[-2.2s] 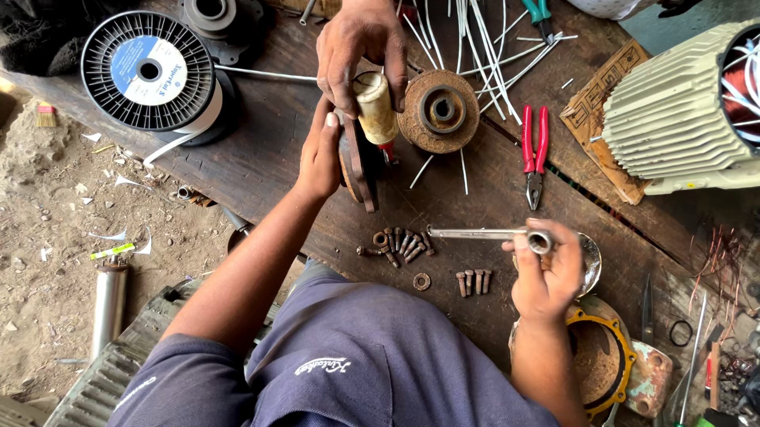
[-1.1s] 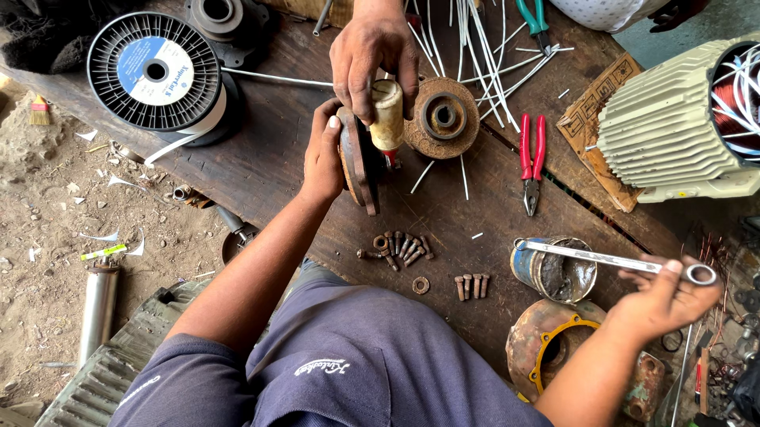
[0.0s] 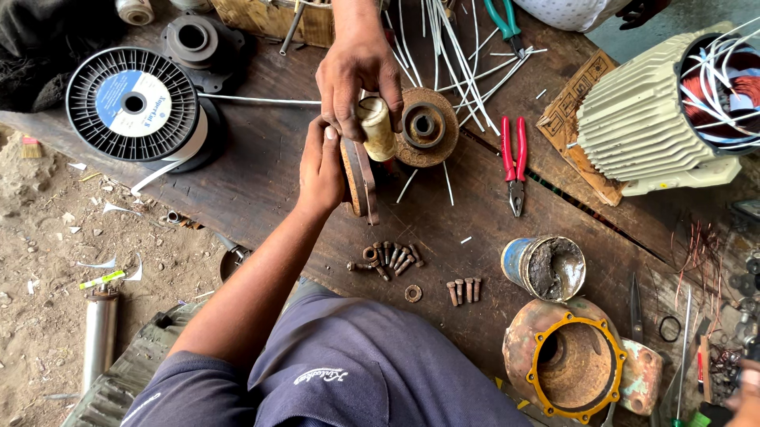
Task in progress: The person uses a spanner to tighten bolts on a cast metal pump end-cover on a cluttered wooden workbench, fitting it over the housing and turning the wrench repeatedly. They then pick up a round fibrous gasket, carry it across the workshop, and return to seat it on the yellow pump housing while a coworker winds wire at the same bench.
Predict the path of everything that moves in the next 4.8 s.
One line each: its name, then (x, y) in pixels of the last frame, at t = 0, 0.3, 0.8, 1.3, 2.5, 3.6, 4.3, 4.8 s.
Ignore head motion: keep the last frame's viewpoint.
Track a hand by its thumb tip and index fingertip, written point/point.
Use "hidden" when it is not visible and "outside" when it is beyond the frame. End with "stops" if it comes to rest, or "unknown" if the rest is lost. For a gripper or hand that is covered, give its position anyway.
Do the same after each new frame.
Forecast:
steel ring spanner: (750, 369) (735, 366) (724, 359) (714, 351) (687, 333) (671, 333) stops
cast metal pump end-cover: (359, 176) (354, 176) (349, 175) (349, 164) (343, 167) (338, 169) (343, 192) (338, 209)
left hand: (330, 131)/(336, 118) (322, 132)/(327, 119) (319, 134)/(321, 119) (316, 134)/(324, 116) (307, 136)/(320, 120) (300, 132)/(340, 146) (328, 188)/(336, 153) (327, 207)/(325, 171)
right hand: (729, 368)/(727, 367) (724, 360)/(716, 357) (711, 360)/(706, 358) (699, 350)/(696, 350) (676, 327)/(674, 328) (658, 323)/(657, 321) stops

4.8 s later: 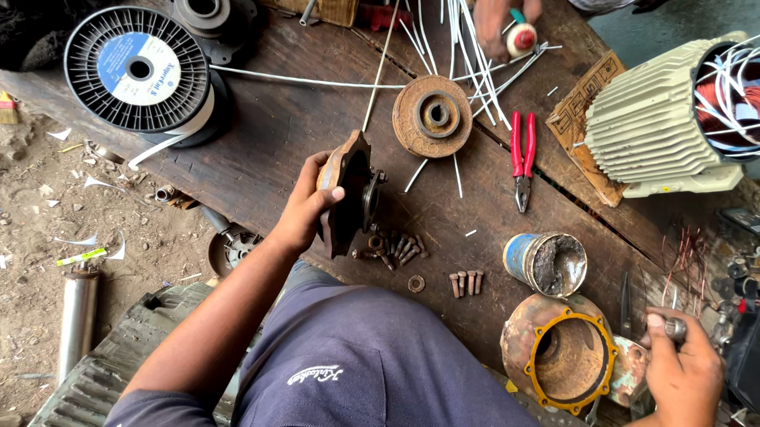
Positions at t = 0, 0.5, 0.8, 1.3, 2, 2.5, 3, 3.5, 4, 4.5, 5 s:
steel ring spanner: (670, 329) (670, 322) (661, 315) (645, 312) (561, 277) (452, 194) (420, 186) (431, 179) (423, 194) (421, 236) (419, 219)
cast metal pump end-cover: (349, 195) (321, 164) (309, 165) (291, 167) (321, 169) (321, 172) (314, 178) (305, 164) (305, 164) (307, 158) (318, 163)
left hand: (339, 192)/(336, 155) (299, 159)/(304, 125) (282, 149)/(290, 132) (241, 140)/(236, 134) (269, 174)/(261, 176) (267, 176)/(246, 159) (296, 162)/(295, 147) (346, 214)/(358, 209) (332, 232)/(335, 221) (319, 214)/(336, 173) (328, 201)/(340, 177)
right hand: (654, 318)/(652, 316) (653, 313)/(652, 310) (642, 305)/(643, 302) (623, 301)/(626, 295) (532, 265)/(552, 234) (454, 169)/(424, 171) (436, 150)/(391, 151) (468, 173)/(459, 164) (489, 182)/(455, 184) (468, 241)/(458, 235) (461, 223)/(456, 218)

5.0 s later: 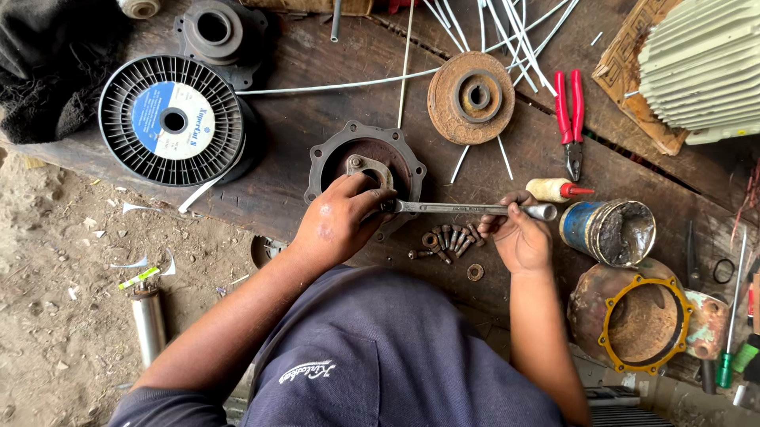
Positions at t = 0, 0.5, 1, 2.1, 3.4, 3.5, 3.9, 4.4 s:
steel ring spanner: (469, 209) (463, 215) (450, 224) (464, 221) (462, 226) (464, 224) (469, 212) (474, 216)
left hand: (384, 218)/(393, 191) (383, 218)/(390, 195) (377, 216)/(382, 185) (321, 249)/(348, 140) (322, 248)/(345, 135) (325, 250)/(344, 136) (336, 249)/(334, 141) (363, 251)/(324, 153)
right hand: (516, 207)/(509, 202) (519, 217)/(514, 209) (482, 245)/(486, 226) (435, 220)/(459, 219) (432, 218)/(455, 221) (433, 219)/(458, 221) (426, 215)/(459, 212) (428, 208)/(461, 212)

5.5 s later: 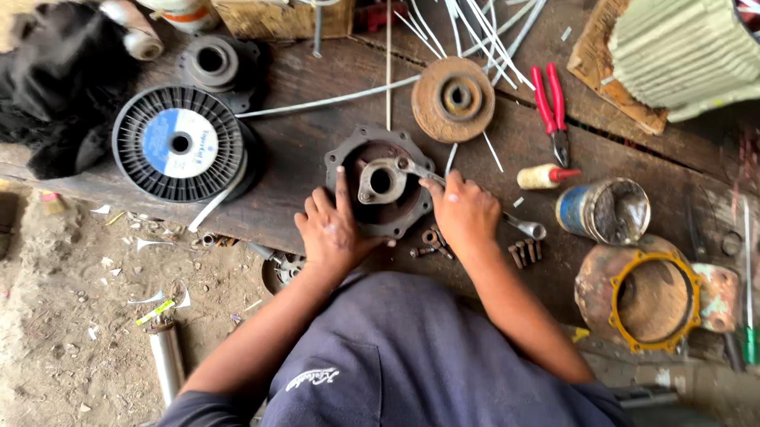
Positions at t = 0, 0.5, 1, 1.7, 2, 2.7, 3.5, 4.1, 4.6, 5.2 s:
steel ring spanner: (469, 198) (469, 191) (463, 181) (457, 177) (449, 184) (450, 181) (436, 178) (441, 175) (440, 174) (453, 161)
cast metal pump end-cover: (380, 181) (383, 181) (387, 183) (388, 185) (390, 182) (389, 182) (386, 167) (388, 168) stops
left hand: (387, 246)/(336, 163) (346, 239)/(356, 131) (392, 249)/(335, 163) (370, 247)/(344, 147) (380, 240)/(336, 146) (353, 242)/(355, 132) (352, 223)/(336, 119) (359, 230)/(328, 152) (353, 225)/(360, 121) (364, 230)/(357, 127)
right hand: (424, 181)/(453, 190) (426, 178)/(453, 186) (417, 170)/(447, 176) (409, 169)/(439, 172) (405, 176)/(432, 180) (405, 172)/(433, 176) (390, 169)/(419, 172) (394, 171)/(423, 170) (393, 170)/(421, 171) (404, 167)/(434, 163)

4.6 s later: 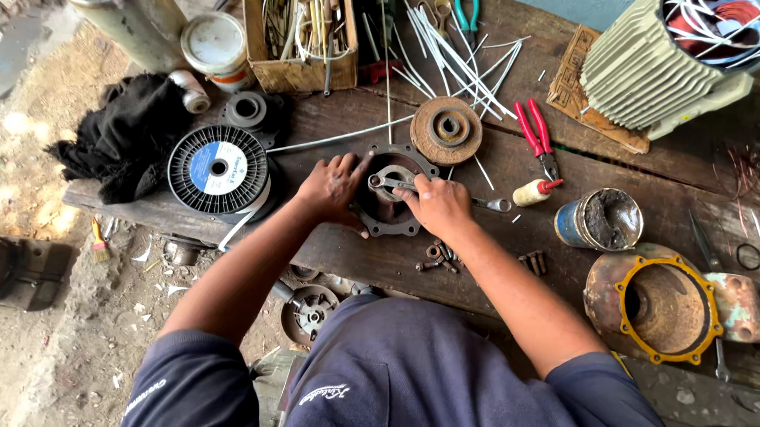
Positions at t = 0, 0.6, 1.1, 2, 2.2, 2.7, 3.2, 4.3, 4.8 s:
steel ring spanner: (438, 193) (448, 179) (445, 187) (447, 191) (452, 224) (450, 218) (464, 219) (468, 215) (477, 222)
left hand: (362, 241)/(365, 150) (372, 245)/(363, 155) (371, 245)/(362, 155) (384, 245)/(354, 165) (408, 242)/(356, 179) (366, 236)/(373, 160) (402, 237)/(362, 179) (365, 234)/(365, 165) (385, 242)/(353, 165)
right hand: (396, 191)/(422, 192) (405, 186)/(432, 183) (401, 192)/(429, 188) (402, 199)/(431, 194) (406, 212)/(434, 218) (408, 209)/(433, 217) (419, 206)/(446, 214) (423, 208)/(451, 212) (434, 206)/(459, 216)

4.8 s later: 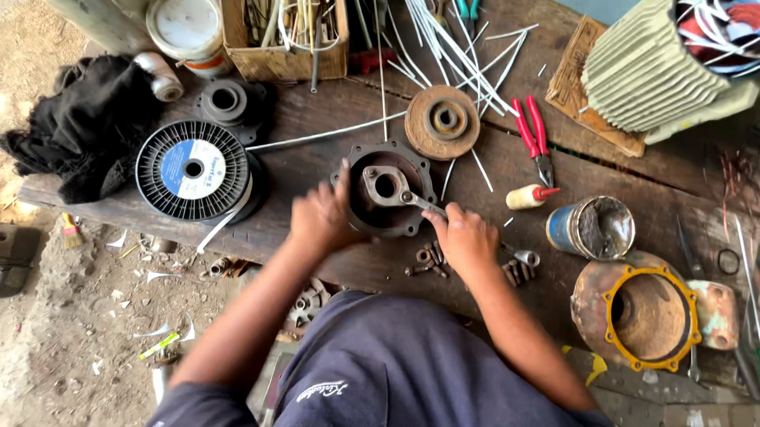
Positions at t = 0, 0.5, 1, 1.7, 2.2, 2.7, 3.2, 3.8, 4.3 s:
steel ring spanner: (469, 228) (471, 214) (471, 209) (472, 208) (462, 210) (462, 208) (455, 210) (450, 206) (449, 211)
cast metal pump end-cover: (385, 189) (383, 191) (385, 197) (387, 197) (396, 204) (396, 205) (402, 199) stops
left hand: (373, 246)/(341, 164) (368, 247)/(347, 162) (362, 250)/(326, 167) (339, 242)/(376, 150) (402, 267)/(353, 186) (360, 251)/(370, 164) (389, 255)/(356, 171) (399, 257)/(367, 182) (358, 243)/(370, 150)
right hand: (426, 211)/(451, 220) (426, 204)/(453, 211) (428, 197)/(454, 205) (428, 196)/(454, 203) (420, 195)/(444, 203) (420, 192)/(444, 201) (413, 195)/(436, 203) (405, 198)/(436, 193) (419, 207)/(441, 197)

